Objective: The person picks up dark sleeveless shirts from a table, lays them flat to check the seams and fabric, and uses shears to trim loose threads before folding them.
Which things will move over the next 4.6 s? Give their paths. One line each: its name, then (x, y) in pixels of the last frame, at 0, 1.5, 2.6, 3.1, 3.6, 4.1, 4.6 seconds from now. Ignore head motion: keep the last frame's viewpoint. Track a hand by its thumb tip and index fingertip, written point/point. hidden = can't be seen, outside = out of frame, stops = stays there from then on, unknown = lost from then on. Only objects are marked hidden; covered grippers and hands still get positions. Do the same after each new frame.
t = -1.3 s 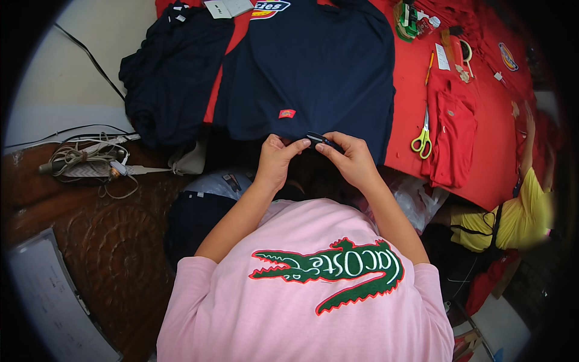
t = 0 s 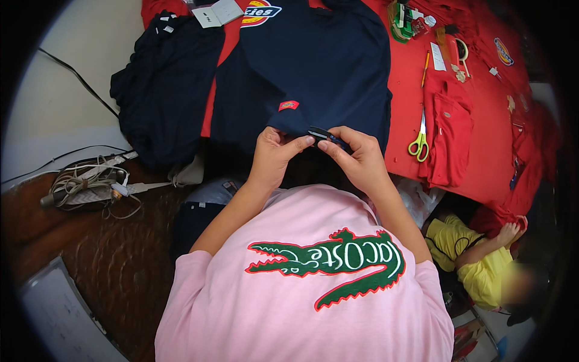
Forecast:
navy sleeveless Dickies shirt: (303, 68) (452, 47) (339, 154) hidden (295, 95) (294, 104) (293, 91)
blue thread snips: (327, 138) (395, 145) stops
left hand: (311, 138)/(306, 130) (188, 84)/(177, 60) (154, 179)/(161, 169) unknown

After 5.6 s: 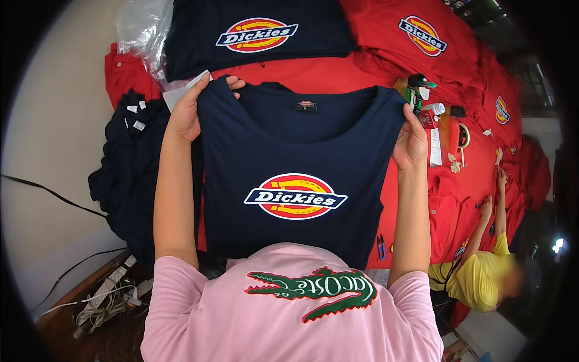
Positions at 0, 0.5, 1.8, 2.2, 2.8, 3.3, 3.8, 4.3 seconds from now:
navy sleeveless Dickies shirt: (294, 195) (291, 192) (292, 202) (293, 252) outside (312, 347) (379, 217) (295, 213)
left hand: (205, 74)/(234, 79) (241, 94)/(246, 90) (208, 209)/(207, 193) (198, 231)/(202, 220) (120, 360)/outside (204, 329)/(202, 324) (62, 192)/(59, 147) (211, 231)/(208, 219)
right hand: (407, 105)/(395, 100) (364, 104)/(360, 102) (378, 217)/(386, 206) (383, 291)/(388, 282) (474, 325)/(478, 325) (403, 330)/(408, 328) (530, 211)/(533, 189) (373, 238)/(383, 226)

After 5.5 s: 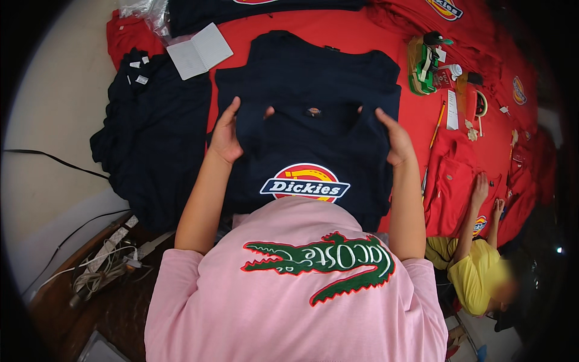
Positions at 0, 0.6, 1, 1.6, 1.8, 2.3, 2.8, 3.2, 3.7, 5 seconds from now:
navy sleeveless Dickies shirt: (309, 163) (305, 148) (303, 145) (305, 148) (303, 150) (307, 155) (330, 15) (328, 26) outside (304, 176)
left hand: (235, 100)/(262, 106) (228, 64)/(235, 62) (216, 158)/(216, 150) (223, 179)/(220, 166) (211, 171)/(206, 164) (184, 152)/(178, 143) (52, 75)/(55, 69) unknown
right hand: (380, 108)/(365, 108) (389, 78)/(383, 75) (385, 162)/(388, 164) (388, 179)/(396, 168) (400, 178)/(407, 167) (442, 165)/(448, 152) unknown

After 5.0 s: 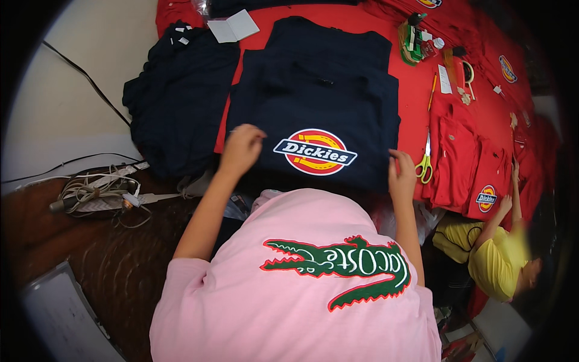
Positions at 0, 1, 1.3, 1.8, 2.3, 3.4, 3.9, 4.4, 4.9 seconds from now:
navy sleeveless Dickies shirt: (315, 125) (313, 117) (317, 119) (317, 124) (311, 123) (314, 104) (310, 108) (316, 113) (325, 110)
left hand: (258, 140)/(261, 131) (290, 120)/(287, 93) (269, 138)/(260, 111) (234, 143)/(228, 134) (232, 144)/(225, 138) (273, 55)/(267, 53) (268, 56)/(262, 53) (290, 94)/(287, 74) (338, 87)/(337, 74)
right hand: (390, 160)/(391, 151) (322, 139)/(330, 108) (350, 145)/(370, 121) (393, 174)/(399, 171) (389, 169)/(397, 166) (283, 59)/(284, 69) (294, 55)/(290, 59) (384, 116)/(385, 98) (397, 87)/(396, 96)

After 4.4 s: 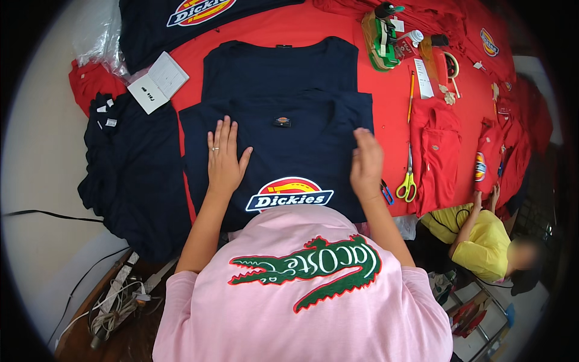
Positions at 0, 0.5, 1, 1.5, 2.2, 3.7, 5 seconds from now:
navy sleeveless Dickies shirt: (282, 163) (292, 161) (287, 162) (286, 169) (280, 180) (279, 181) (282, 188)
blue thread snips: (386, 192) hidden hidden hidden (382, 172) (350, 169) hidden
left hand: (248, 147)/(238, 125) (301, 137)/(298, 117) (347, 123)/(344, 123) (343, 144)/(347, 149) (346, 162)/(345, 149) (339, 152)/(341, 147) (310, 147)/(339, 168)
right hand: (359, 150)/(359, 132) (371, 106)/(370, 114) (375, 143)/(382, 139) (386, 177)/(392, 170) (383, 164)/(378, 154) (350, 169)/(356, 161) (363, 148)/(361, 152)

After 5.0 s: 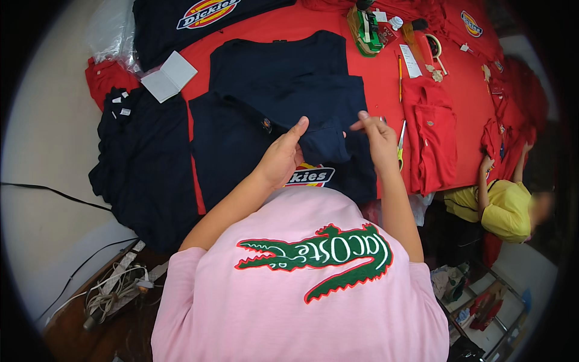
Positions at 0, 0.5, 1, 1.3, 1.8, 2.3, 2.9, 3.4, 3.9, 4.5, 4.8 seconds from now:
navy sleeveless Dickies shirt: (282, 154) (280, 157) (282, 145) (290, 134) (304, 119) (305, 123) (304, 125) (296, 136) (290, 152) (279, 147) (277, 143)
small piece of masking tape: hidden hidden hidden hidden (443, 76) (444, 73) (444, 82) (361, 114) (335, 127) (323, 117) hidden
left hand: (305, 112)/(334, 132) (287, 115)/(311, 122) (303, 131)/(311, 128) (291, 134)/(300, 130) (311, 130)/(322, 127) (305, 132)/(316, 123) (300, 129)/(310, 122) (323, 125)/(309, 133) (319, 137)/(321, 143) (306, 122)/(315, 124) (288, 174)/(284, 155)
right hand: (358, 120)/(357, 125) (338, 126)/(337, 132) (397, 50)/(396, 50) (448, 58)/(449, 63) (445, 71)/(444, 70) (446, 70)/(447, 64) (446, 82)/(451, 77) (368, 111)/(384, 97) (338, 122)/(358, 118) (337, 172)/(353, 139) (356, 184)/(368, 170)

